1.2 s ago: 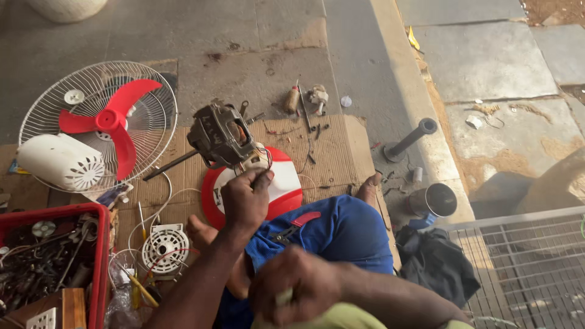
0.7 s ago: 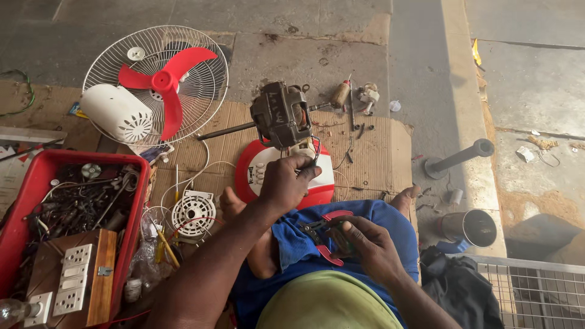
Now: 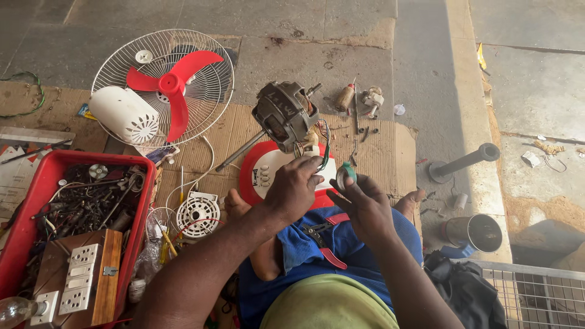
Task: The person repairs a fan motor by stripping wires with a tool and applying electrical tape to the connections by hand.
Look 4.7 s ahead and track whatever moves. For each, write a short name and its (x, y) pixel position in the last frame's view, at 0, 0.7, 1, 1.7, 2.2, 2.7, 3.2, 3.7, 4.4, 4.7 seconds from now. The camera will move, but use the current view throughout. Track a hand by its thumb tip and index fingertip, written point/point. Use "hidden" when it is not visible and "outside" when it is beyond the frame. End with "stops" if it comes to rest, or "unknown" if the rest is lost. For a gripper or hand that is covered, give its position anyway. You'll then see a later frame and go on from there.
green electrical tape roll: (346, 175) (344, 127) (348, 126) (320, 156) (314, 162) (324, 173) (296, 155) (307, 159) (311, 164) (314, 176)
left hand: (320, 174)/(321, 159) (312, 161)/(311, 152) (305, 156)/(308, 151) (302, 163)/(300, 134) (304, 162)/(307, 150) (302, 162)/(305, 154) (303, 171)/(307, 166) (300, 170)/(306, 169) (307, 172)/(305, 159) (301, 167)/(304, 159)
right hand: (352, 181)/(347, 178) (335, 138)/(338, 135) (339, 138)/(345, 134) (325, 164)/(323, 154) (320, 168)/(317, 159) (327, 178)/(326, 171) (312, 147)/(319, 140) (321, 172)/(318, 161) (317, 179)/(318, 171) (317, 184)/(319, 181)

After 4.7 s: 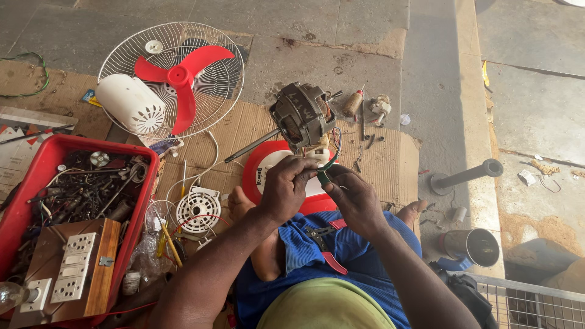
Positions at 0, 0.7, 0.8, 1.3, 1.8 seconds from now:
green electrical tape roll: (324, 179) (316, 158) (317, 158) (323, 164) (328, 170)
right hand: (327, 187)/(329, 184) (329, 160)/(334, 152) (333, 165)/(341, 159) (325, 185)/(338, 158) (318, 187)/(320, 163)

